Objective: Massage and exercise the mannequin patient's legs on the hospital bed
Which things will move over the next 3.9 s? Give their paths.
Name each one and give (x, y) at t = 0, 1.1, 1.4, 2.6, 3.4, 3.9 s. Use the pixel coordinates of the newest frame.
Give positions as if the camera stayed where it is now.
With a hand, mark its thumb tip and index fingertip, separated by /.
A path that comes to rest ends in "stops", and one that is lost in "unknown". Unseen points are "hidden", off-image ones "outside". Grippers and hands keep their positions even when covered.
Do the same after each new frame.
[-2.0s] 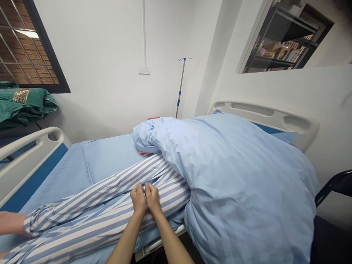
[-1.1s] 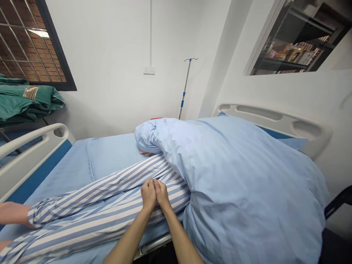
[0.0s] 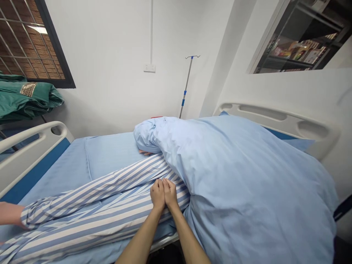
left hand: (161, 179)/(164, 186) (169, 179)/(172, 183) (169, 179)/(173, 185) (46, 222)/(50, 226) (46, 222)/(52, 223) (44, 222)/(52, 219)
right hand: (164, 179)/(163, 187) (172, 174)/(170, 182) (176, 174)/(172, 175) (168, 178)/(171, 189) (46, 212)/(54, 221) (38, 219)/(37, 231)

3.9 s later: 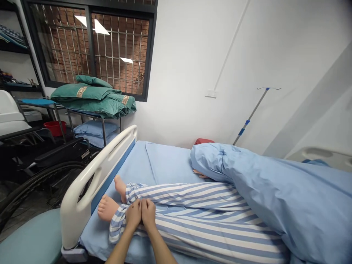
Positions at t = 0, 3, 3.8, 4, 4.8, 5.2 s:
right hand: (144, 197)/(141, 207) (162, 202)/(156, 208) (168, 199)/(161, 207) (168, 199)/(161, 207) (173, 200)/(166, 207) (178, 198)/(171, 207)

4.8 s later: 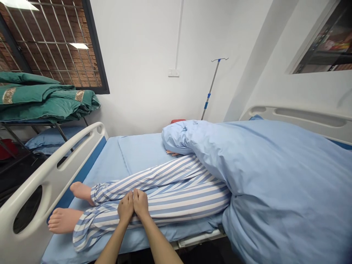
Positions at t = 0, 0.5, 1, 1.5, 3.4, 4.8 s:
left hand: (131, 193)/(134, 195) (134, 185)/(137, 194) (136, 191)/(139, 192) (138, 191)/(140, 193) (154, 186)/(156, 190) (161, 182)/(162, 192)
right hand: (136, 189)/(132, 197) (141, 185)/(135, 195) (139, 186)/(136, 196) (144, 187)/(141, 196) (158, 185)/(153, 191) (167, 184)/(163, 192)

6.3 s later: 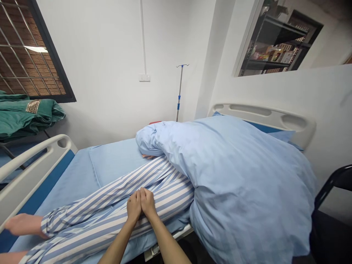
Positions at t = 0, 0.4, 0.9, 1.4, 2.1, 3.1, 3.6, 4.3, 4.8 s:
left hand: (139, 191)/(143, 196) (142, 191)/(145, 198) (145, 193)/(148, 198) (148, 189)/(151, 194) (152, 189)/(155, 192) (159, 183)/(162, 189) (160, 184)/(163, 190) (166, 176)/(168, 183) (166, 179)/(170, 185)
right hand: (142, 188)/(139, 197) (144, 186)/(143, 196) (148, 186)/(147, 194) (151, 186)/(148, 194) (152, 184)/(151, 192) (161, 179)/(161, 187) (163, 177)/(163, 186) (169, 175)/(167, 183) (167, 174)/(168, 182)

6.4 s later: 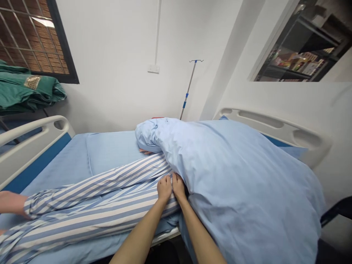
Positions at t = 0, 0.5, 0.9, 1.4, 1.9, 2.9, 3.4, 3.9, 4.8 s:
left hand: (168, 176)/(171, 183) (87, 196)/(90, 205) (38, 214)/(44, 221) (45, 218)/(49, 222) (44, 218)/(49, 222) (28, 212)/(34, 220) (46, 218)/(54, 214) (39, 205)/(43, 216) (63, 202)/(63, 212)
right hand: (173, 174)/(169, 175) (170, 176)/(168, 180) (169, 177)/(168, 181) (165, 179)/(166, 185) (118, 185)/(123, 193) (37, 209)/(34, 222) (35, 213)/(33, 226) (50, 206)/(45, 220) (68, 202)/(63, 215)

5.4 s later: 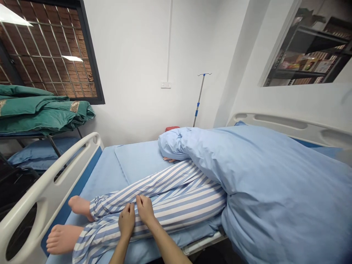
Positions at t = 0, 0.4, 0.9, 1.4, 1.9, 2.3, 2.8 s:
left hand: (133, 204)/(134, 212) (141, 196)/(142, 205) (146, 201)/(148, 207) (152, 191)/(153, 200) (158, 198)/(160, 204) (167, 191)/(168, 199) (168, 194)/(170, 201)
right hand: (138, 197)/(137, 208) (145, 196)/(143, 206) (150, 193)/(148, 204) (156, 194)/(152, 203) (164, 190)/(163, 200) (170, 190)/(167, 198) (175, 188)/(173, 198)

